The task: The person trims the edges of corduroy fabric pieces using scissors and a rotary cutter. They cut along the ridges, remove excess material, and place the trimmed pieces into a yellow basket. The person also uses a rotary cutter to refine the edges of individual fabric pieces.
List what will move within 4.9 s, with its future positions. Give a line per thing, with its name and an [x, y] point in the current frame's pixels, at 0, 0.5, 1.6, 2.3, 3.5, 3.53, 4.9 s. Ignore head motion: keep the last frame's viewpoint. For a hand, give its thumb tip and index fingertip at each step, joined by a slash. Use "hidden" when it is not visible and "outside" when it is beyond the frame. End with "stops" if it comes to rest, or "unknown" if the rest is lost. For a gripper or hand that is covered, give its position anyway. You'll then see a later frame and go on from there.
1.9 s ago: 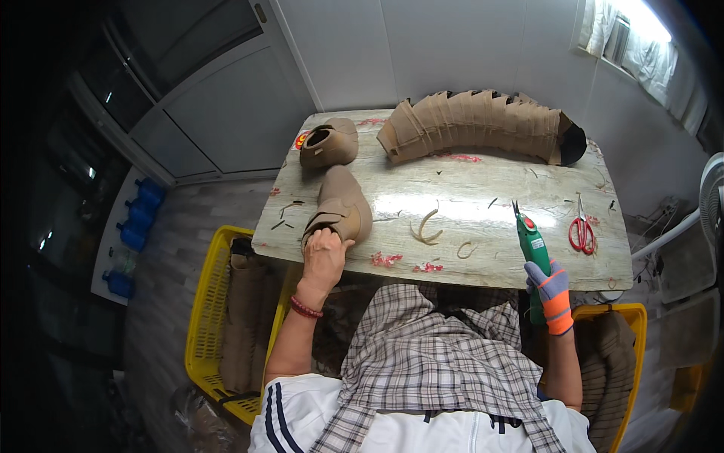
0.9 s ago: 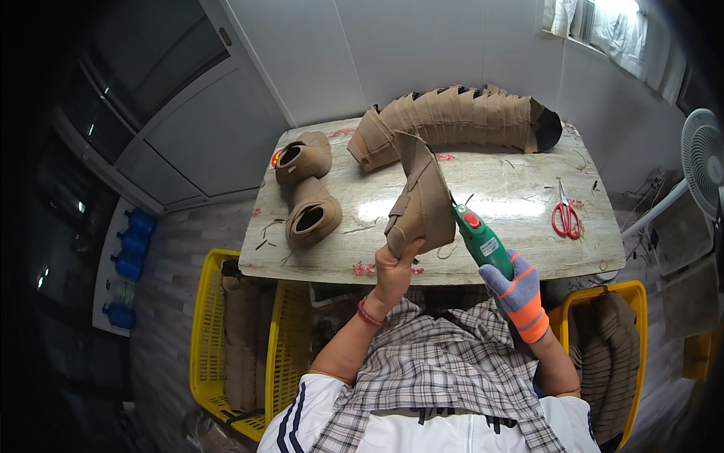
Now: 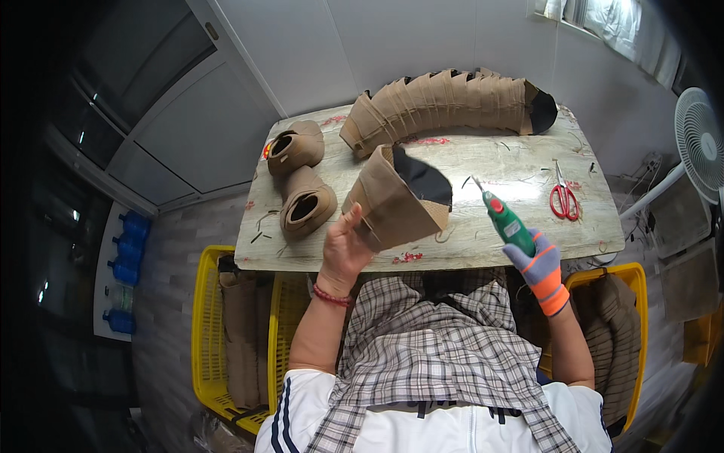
green electric scissors: [509, 224] [496, 253] [503, 268] [513, 254] [516, 233] [517, 232] [511, 239]
brown shoe upper: [396, 200] [398, 220] [289, 201] [257, 200] stops
small stack of brown shoe uppers: [295, 147] [295, 147] [295, 147] [295, 147] [294, 130] [294, 131] [300, 126]
left hand: [356, 205]/[375, 193] [356, 214]/[366, 209] [308, 231]/[298, 232] [252, 197]/[245, 196] [300, 111]/[281, 114] [299, 111]/[280, 113] [367, 139]/[362, 140]
right hand: [504, 249]/[517, 237] [500, 277]/[513, 249] [499, 291]/[513, 265] [509, 278]/[524, 256] [514, 257]/[525, 236] [513, 257]/[525, 236] [506, 264]/[521, 243]

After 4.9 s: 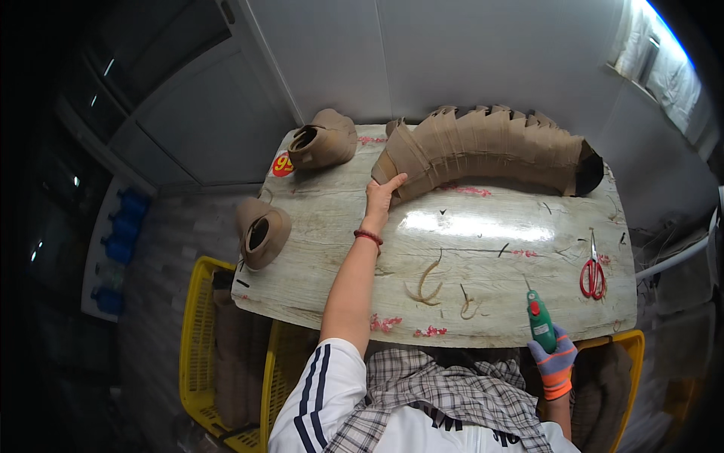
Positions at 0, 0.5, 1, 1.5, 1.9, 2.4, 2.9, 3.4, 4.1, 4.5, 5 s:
green electric scissors: [540, 320] [528, 318] [521, 343] [527, 355] [523, 360] [513, 350] [518, 349] [522, 327] [549, 304] [559, 310] [534, 314]
brown shoe upper: [396, 168] [365, 223] [406, 284] [428, 292] [441, 297] [444, 288] [448, 288] [454, 265] [461, 281] [350, 217] [342, 208]
left hand: [402, 176]/[395, 173] [336, 218]/[347, 218] [356, 270]/[372, 266] [382, 275]/[400, 274] [397, 278]/[416, 278] [408, 311]/[419, 281] [408, 312]/[418, 282] [444, 329]/[447, 315] [418, 334]/[438, 324] [364, 272]/[345, 269] [345, 250]/[339, 250]
right hand: [529, 346]/[548, 326] [519, 344]/[541, 323] [516, 365]/[545, 342] [522, 375]/[548, 353] [516, 380]/[543, 357] [503, 377]/[530, 350] [508, 375]/[532, 349] [507, 361]/[529, 330] [544, 330]/[542, 322] [551, 332]/[551, 330] [525, 342]/[532, 330]

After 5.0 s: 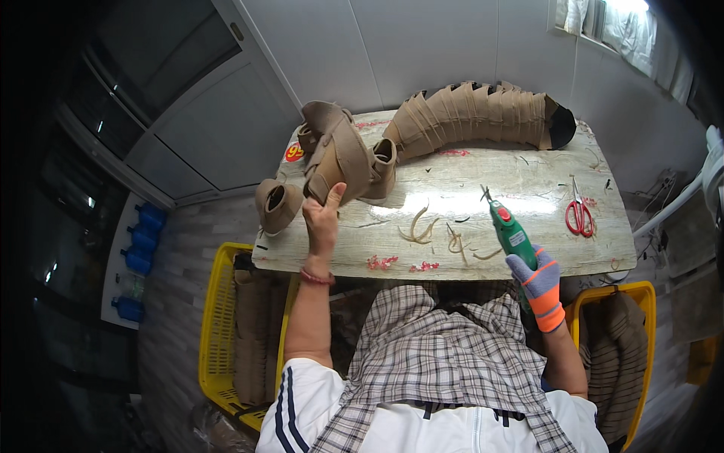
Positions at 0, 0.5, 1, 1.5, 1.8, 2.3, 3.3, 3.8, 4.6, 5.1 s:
green electric scissors: [511, 234] [497, 244] [514, 230] [529, 222] [548, 229] [527, 264] [512, 262] [510, 251] [554, 237] [557, 243]
brown shoe upper: [337, 155] [437, 187] [460, 178] [471, 195] [465, 205] [440, 214] [458, 207] [463, 191] [390, 134] [340, 191]
brown shoe upper: [380, 170] [380, 170] [380, 170] [380, 170] [380, 170] [380, 170] [380, 170] [380, 170] [380, 170] [347, 222]
left hand: [341, 184]/[338, 190] [414, 198]/[414, 179] [455, 227]/[451, 216] [450, 249]/[454, 236] [424, 215]/[436, 200] [385, 201]/[396, 198] [400, 198]/[417, 188] [427, 221]/[429, 197] [404, 157]/[400, 156] [333, 187]/[330, 183]
right hand: [507, 259]/[516, 253] [491, 275]/[507, 253] [507, 258]/[515, 251] [526, 247]/[527, 248] [540, 252]/[548, 245] [525, 287]/[543, 261] [509, 289]/[530, 257] [500, 284]/[519, 251] [549, 258]/[550, 260] [550, 266]/[553, 265]

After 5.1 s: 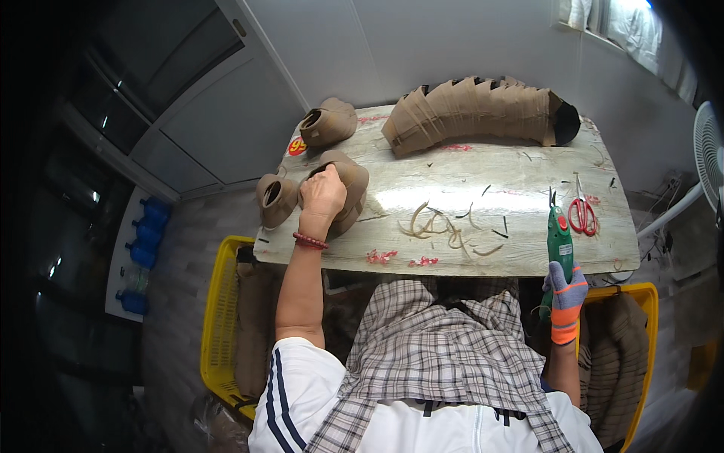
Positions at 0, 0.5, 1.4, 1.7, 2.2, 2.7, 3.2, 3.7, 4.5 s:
green electric scissors: [559, 241] [556, 241] [564, 247] [557, 250] [562, 256] [561, 255] [569, 259] [573, 258] [576, 248]
brown shoe upper: [276, 199] [276, 199] [274, 193] [275, 190] [291, 167] [334, 162] [300, 147] [308, 100] [320, 108]
brown shoe upper: [338, 185] [328, 185] [318, 172] [318, 172] [318, 172] [318, 172] [315, 147] [322, 108] hidden
left hand: [334, 180]/[331, 177] [358, 193]/[343, 193] [273, 201]/[269, 190] [278, 190]/[276, 192] [269, 198]/[267, 192] [319, 197]/[307, 190] [304, 192]/[289, 190] [316, 117]/[305, 117] [319, 110]/[314, 112]
right hand: [551, 264]/[554, 263] [549, 265]/[552, 265] [560, 264]/[561, 267] [556, 265]/[556, 271] [559, 272]/[560, 277] [558, 270]/[559, 276] [564, 275]/[566, 277] [568, 274]/[569, 277] [569, 263]/[572, 266]

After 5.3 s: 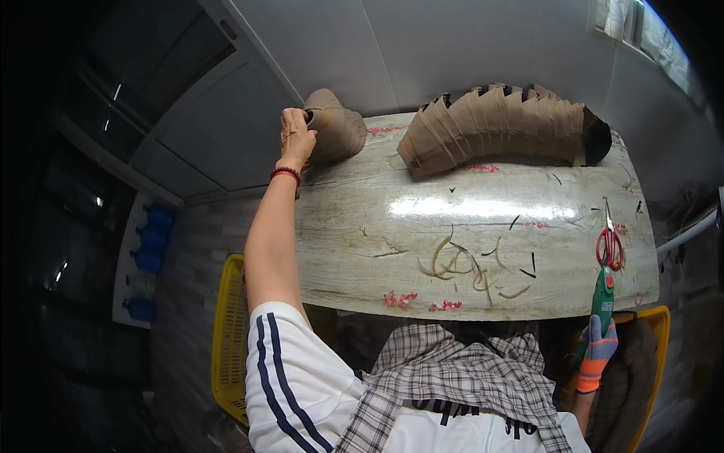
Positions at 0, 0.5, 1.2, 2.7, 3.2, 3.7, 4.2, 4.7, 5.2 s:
green electric scissors: [602, 300] [595, 297] [555, 285] [525, 339] [523, 306] [536, 294] [537, 287] [557, 281] [540, 289]
bunch of nested brown shoe uppers: hidden [425, 150] [381, 201] [446, 278] [441, 255] [451, 241] [447, 249] [328, 225] [274, 212]
left hand: [315, 130]/[306, 114] [393, 160]/[396, 158] [333, 222]/[349, 205] [395, 298]/[412, 278] [434, 319]/[433, 300] [438, 316]/[444, 304] [420, 321]/[418, 301] [340, 279]/[323, 278] [272, 235]/[271, 219]
right hand: [594, 317]/[595, 320] [586, 316]/[590, 315] [545, 312]/[563, 293] [516, 362]/[538, 334] [511, 337]/[533, 308] [524, 325]/[535, 306] [531, 317]/[534, 308] [550, 305]/[552, 304] [534, 316]/[544, 303]

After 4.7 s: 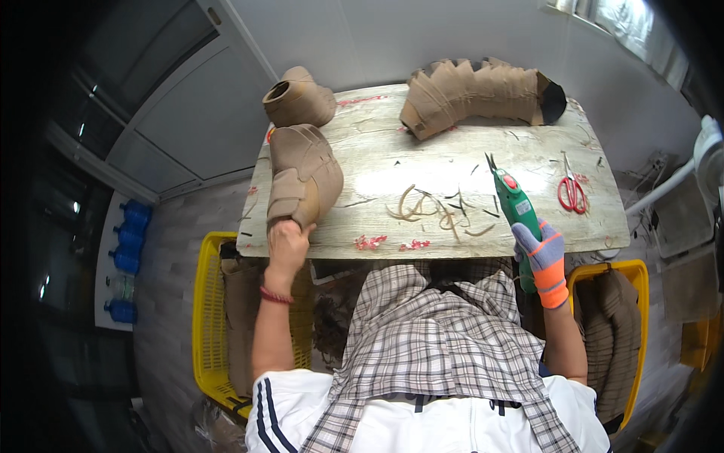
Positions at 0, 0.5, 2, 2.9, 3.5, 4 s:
green electric scissors: [516, 205] [503, 217] [506, 246] [494, 210] [505, 195] [531, 213]
bunch of nested brown shoe uppers: [302, 178] [255, 163] [428, 193] [414, 158] [427, 186] [275, 157]
left hand: [314, 227]/[299, 229] [252, 181]/[251, 170] [371, 185]/[392, 180] [415, 226]/[415, 214] [396, 253]/[406, 243] [279, 196]/[269, 192]
right hand: [513, 226]/[516, 230] [500, 241]/[509, 232] [501, 271]/[523, 238] [488, 239]/[502, 221] [505, 214]/[505, 217] [534, 232]/[532, 239]

